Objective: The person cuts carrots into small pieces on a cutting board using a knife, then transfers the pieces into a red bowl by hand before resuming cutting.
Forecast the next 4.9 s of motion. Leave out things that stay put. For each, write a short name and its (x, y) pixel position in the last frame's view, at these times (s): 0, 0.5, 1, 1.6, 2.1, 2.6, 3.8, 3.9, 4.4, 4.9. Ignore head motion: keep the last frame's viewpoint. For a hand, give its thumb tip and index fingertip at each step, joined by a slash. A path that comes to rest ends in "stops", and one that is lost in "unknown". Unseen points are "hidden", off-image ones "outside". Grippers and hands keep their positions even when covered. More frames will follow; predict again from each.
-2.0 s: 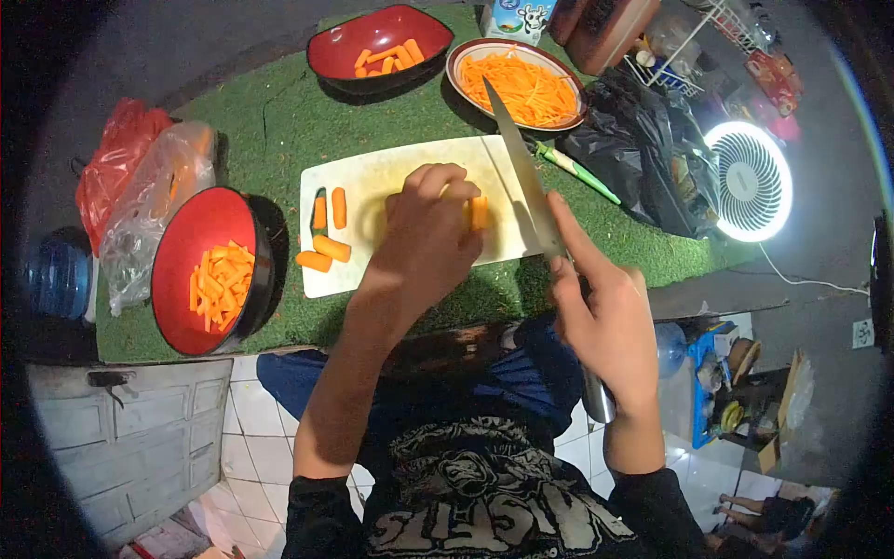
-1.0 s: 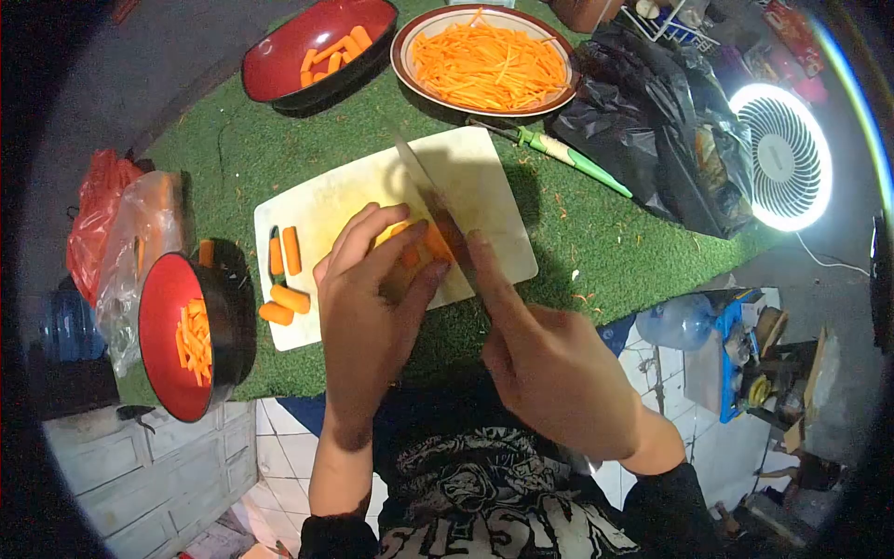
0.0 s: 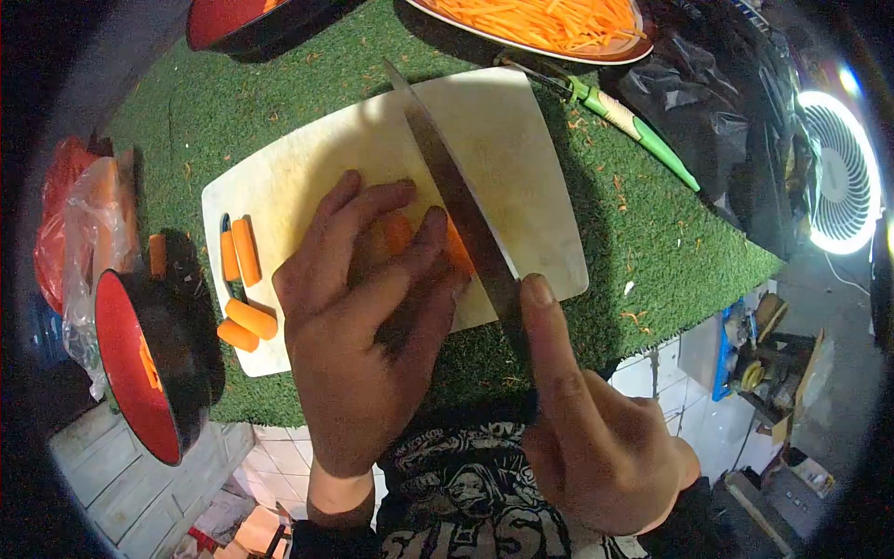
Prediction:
large steel chef's knife: (503, 286) (511, 256) (496, 278) (464, 257) (474, 284) (471, 274) (459, 277) (459, 278) (431, 254) (450, 290)
left hand: (433, 285)/(427, 226) (444, 273)/(435, 228) (434, 278)/(431, 229) (431, 274)/(429, 231) (445, 282)/(434, 243) (441, 281)/(430, 242) (441, 280)/(430, 242) (438, 282)/(426, 243) (434, 282)/(427, 247) (437, 277)/(426, 239)
right hand: (559, 423)/(543, 303) (548, 369)/(527, 206) (549, 397)/(519, 243) (508, 360)/(476, 215) (520, 367)/(484, 206) (525, 373)/(485, 218) (505, 355)/(452, 197) (503, 358)/(455, 203) (467, 323)/(421, 182) (484, 349)/(437, 196)

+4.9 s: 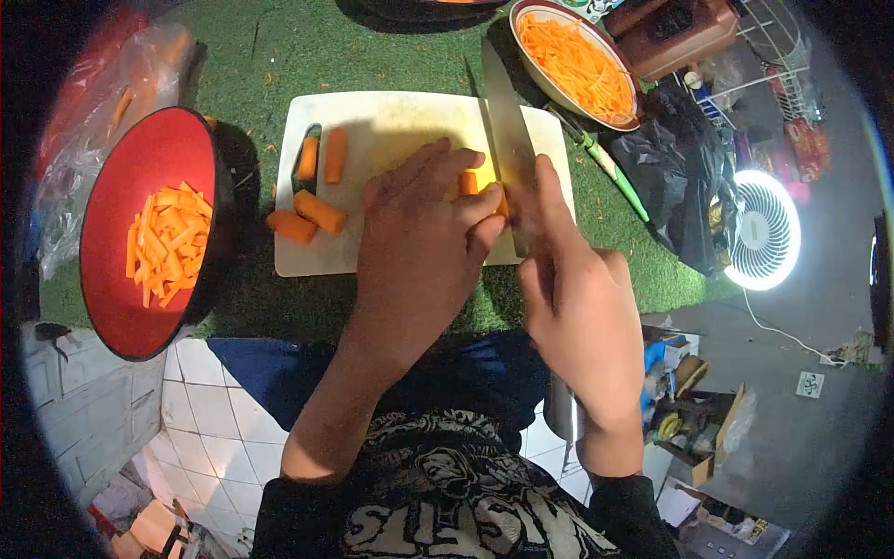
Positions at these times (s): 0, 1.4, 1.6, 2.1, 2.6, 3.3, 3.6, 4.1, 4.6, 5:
large steel chef's knife: (525, 217) (505, 198) (514, 208) (568, 328) (642, 352) (646, 358) (644, 361) (637, 362) (639, 356) (645, 353)
halved carrot piece: (503, 204) hidden hidden (508, 196) (517, 190) (541, 212) (551, 221) (567, 236) (555, 262) (562, 283)
left hand: (490, 225)/(489, 197) (483, 228)/(485, 211) (490, 217)/(486, 204) (497, 219)/(488, 206) (498, 204)/(530, 175) (528, 181)/(528, 169) (549, 193)/(538, 176) (557, 247)/(565, 230) (533, 276)/(551, 256) (547, 293)/(560, 273)
right hand: (531, 266)/(540, 159) (512, 250)/(522, 152) (522, 264)/(531, 166) (581, 393)/(594, 295) (662, 408)/(665, 334) (653, 394)/(663, 333) (645, 399)/(661, 343) (637, 398)/(653, 337) (640, 396)/(654, 333) (653, 388)/(661, 325)

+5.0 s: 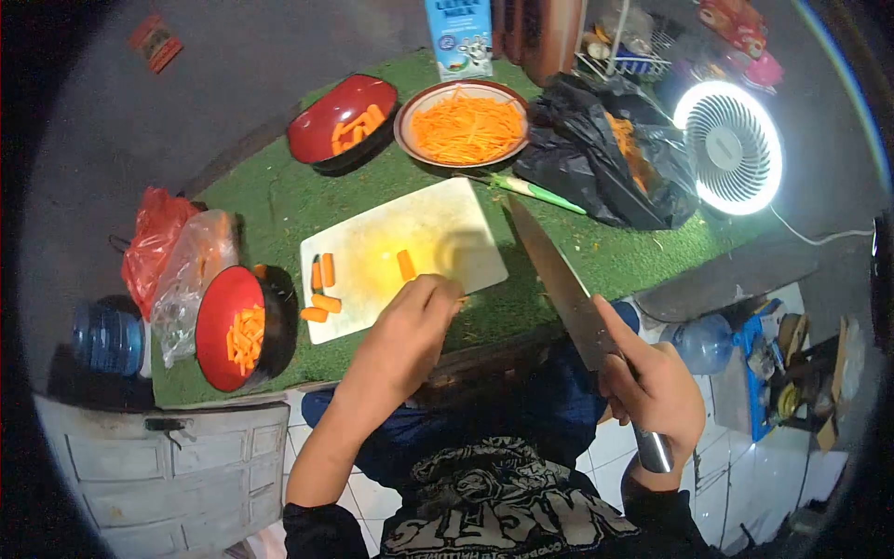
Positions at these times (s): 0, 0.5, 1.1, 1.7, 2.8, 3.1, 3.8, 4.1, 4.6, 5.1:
large steel chef's knife: (587, 333) (448, 327) (248, 304) (257, 266) (463, 276) (436, 285) (423, 273) (416, 266) (407, 259) (404, 257)
halved carrot piece: (461, 299) (228, 325) hidden hidden hidden hidden hidden hidden hidden hidden
left hand: (452, 309)/(454, 292) (219, 335)/(218, 312) (254, 355)/(243, 306) (207, 350)/(193, 325) (402, 287)/(391, 257) stops
right hand: (612, 365)/(598, 300) (486, 363)/(454, 296) (281, 350)/(261, 326) (286, 295)/(272, 277) (482, 299)/(466, 239) (458, 310)/(431, 248) (456, 323)/(424, 249) (444, 327)/(429, 254) (434, 296)/(406, 230) (426, 283)/(399, 223)

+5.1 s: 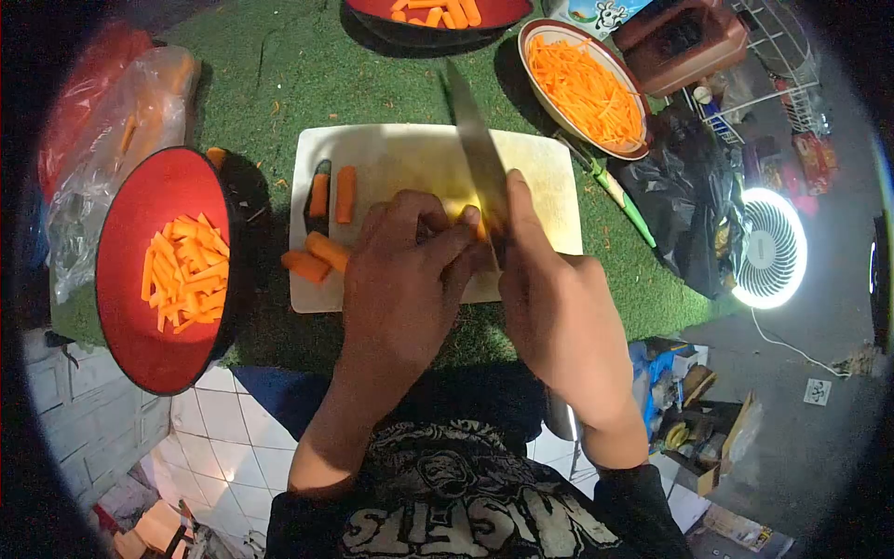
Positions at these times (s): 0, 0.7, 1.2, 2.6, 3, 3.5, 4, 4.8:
large steel chef's knife: (500, 231) (492, 241) (507, 245) (558, 326) (611, 312) (619, 312) (603, 308) (216, 285)
halved carrot piece: (481, 228) (475, 237) (476, 231) (477, 228) (490, 224) (454, 231) (373, 248) hidden
left hand: (468, 256)/(467, 223) (470, 250)/(466, 228) (470, 254)/(464, 224) (463, 256)/(462, 214) (477, 220)/(507, 201) (487, 214)/(496, 211) (369, 253)/(377, 213) (189, 366)/(146, 281)
right hand: (516, 277)/(516, 180) (505, 299)/(507, 193) (520, 286)/(516, 177) (565, 374)/(580, 281) (613, 352)/(636, 268) (629, 341)/(642, 270) (616, 346)/(628, 271) (338, 374)/(232, 308)

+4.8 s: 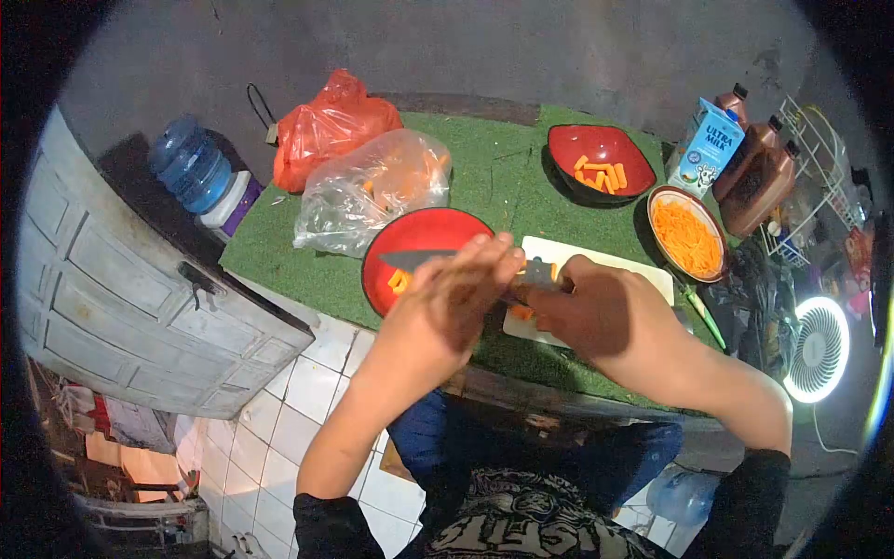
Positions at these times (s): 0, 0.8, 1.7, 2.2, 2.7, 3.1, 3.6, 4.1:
large steel chef's knife: (528, 274) (593, 241) (667, 299) (694, 319) (659, 337) (638, 328) (633, 323) (629, 316)
short carrot chunk: (549, 276) (549, 276) (572, 285) (585, 289) (620, 302) stops
left hand: (472, 311)/(517, 254) (408, 259)/(425, 236) (543, 302)/(565, 276) (585, 297)/(604, 267) (621, 317)/(625, 275) (621, 315)/(617, 291) (618, 315)/(617, 293) (621, 305)/(614, 300)
right hand: (565, 324)/(529, 286) (612, 281)/(601, 248) (674, 316)/(675, 278) (697, 339)/(700, 304) (659, 360)/(674, 315) (633, 355)/(660, 297) (632, 361)/(650, 294) (626, 356)/(640, 290)

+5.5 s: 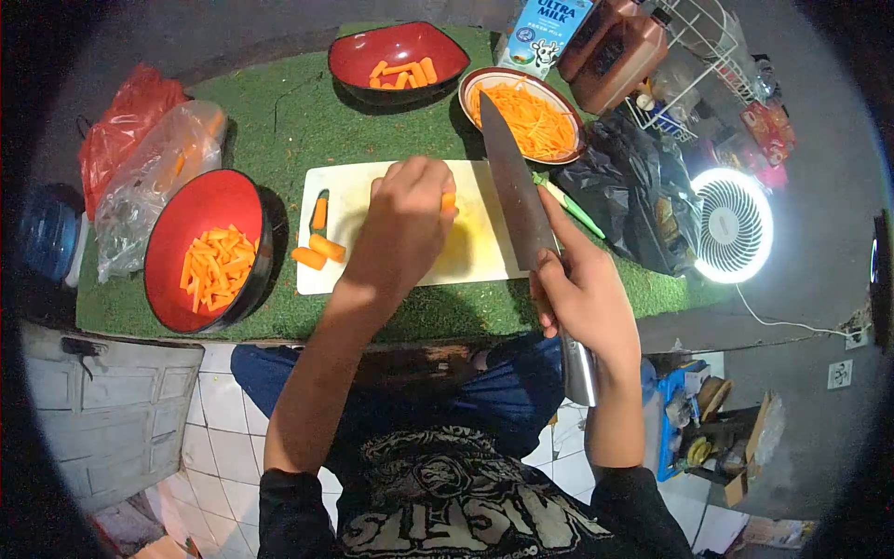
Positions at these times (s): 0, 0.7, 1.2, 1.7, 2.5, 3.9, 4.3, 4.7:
large steel chef's knife: (535, 245) (506, 252) (509, 257) (495, 254) (496, 236) (480, 243) stops
short carrot chunk: (448, 203) (464, 232) (469, 237) (470, 234) (470, 235) (465, 233) stops
left hand: (452, 218)/(444, 196) (462, 252)/(453, 214) (462, 255)/(450, 218) (461, 256)/(458, 217) (461, 257)/(457, 221) stops
right hand: (545, 262)/(537, 200) (500, 277)/(522, 212) (510, 293)/(522, 217) (497, 295)/(510, 219) (505, 268)/(510, 196) (484, 266)/(486, 197) (480, 240)/(479, 177) (483, 259)/(484, 195)

